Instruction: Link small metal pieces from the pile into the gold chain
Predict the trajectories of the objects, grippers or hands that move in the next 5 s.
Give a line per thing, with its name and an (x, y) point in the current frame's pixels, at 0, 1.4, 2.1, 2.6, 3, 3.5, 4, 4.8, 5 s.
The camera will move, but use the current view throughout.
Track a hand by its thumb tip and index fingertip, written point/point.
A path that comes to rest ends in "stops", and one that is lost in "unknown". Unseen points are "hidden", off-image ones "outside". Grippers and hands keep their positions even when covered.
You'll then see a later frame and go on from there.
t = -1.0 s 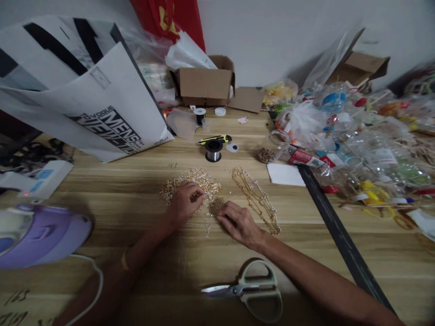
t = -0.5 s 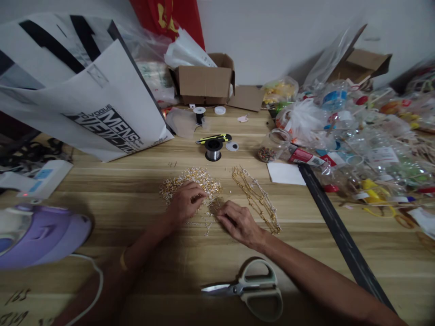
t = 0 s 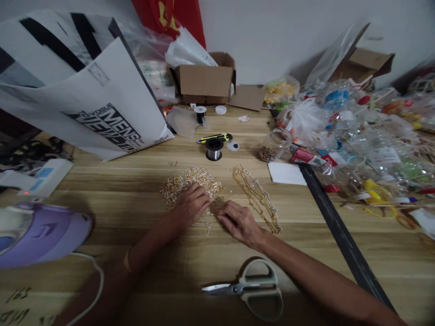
small gold beaded chain piece: hidden (211, 196) (217, 203) stops
left hand: (210, 202)/(209, 206) (211, 198)/(210, 200) (218, 205)/(218, 204) stops
right hand: (221, 217)/(219, 221) (222, 212)/(222, 216) (224, 208)/(224, 211) stops

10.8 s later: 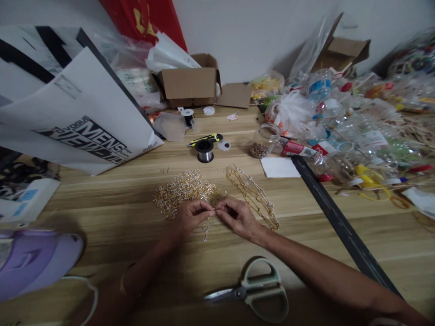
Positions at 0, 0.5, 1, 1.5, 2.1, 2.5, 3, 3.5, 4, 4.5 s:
small gold beaded chain piece: (215, 211) (215, 211) (214, 211) (214, 209) (214, 208) (215, 209) (214, 212) (209, 203) (211, 206) (212, 206)
left hand: (215, 214)/(213, 214) (214, 213)/(212, 215) (213, 213)/(213, 213) (213, 209)/(213, 210) (213, 211)/(212, 210) (214, 212)/(212, 210) (214, 215)/(212, 216) (210, 207)/(209, 206) (212, 208)/(210, 206) (213, 209)/(212, 208)
right hand: (218, 212)/(217, 214) (217, 213)/(215, 210) (215, 214)/(215, 215) (217, 214)/(217, 217) (215, 216)/(214, 207) (215, 214)/(216, 213) (215, 215)/(214, 215) (217, 213)/(217, 205) (218, 210)/(218, 213) (221, 211)/(220, 214)

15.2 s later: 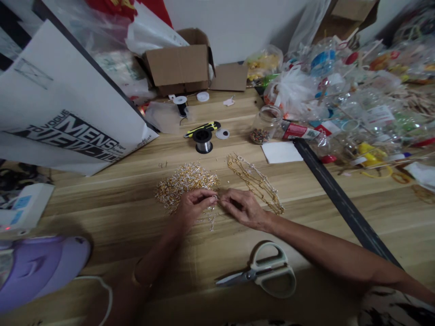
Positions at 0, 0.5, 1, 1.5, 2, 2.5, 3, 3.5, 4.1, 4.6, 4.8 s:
left hand: (217, 200)/(217, 196) (217, 199)/(216, 195) (217, 200)/(217, 195) (217, 200)/(217, 196) (219, 201)/(219, 199) (219, 201)/(218, 199) (222, 204)/(219, 202) stops

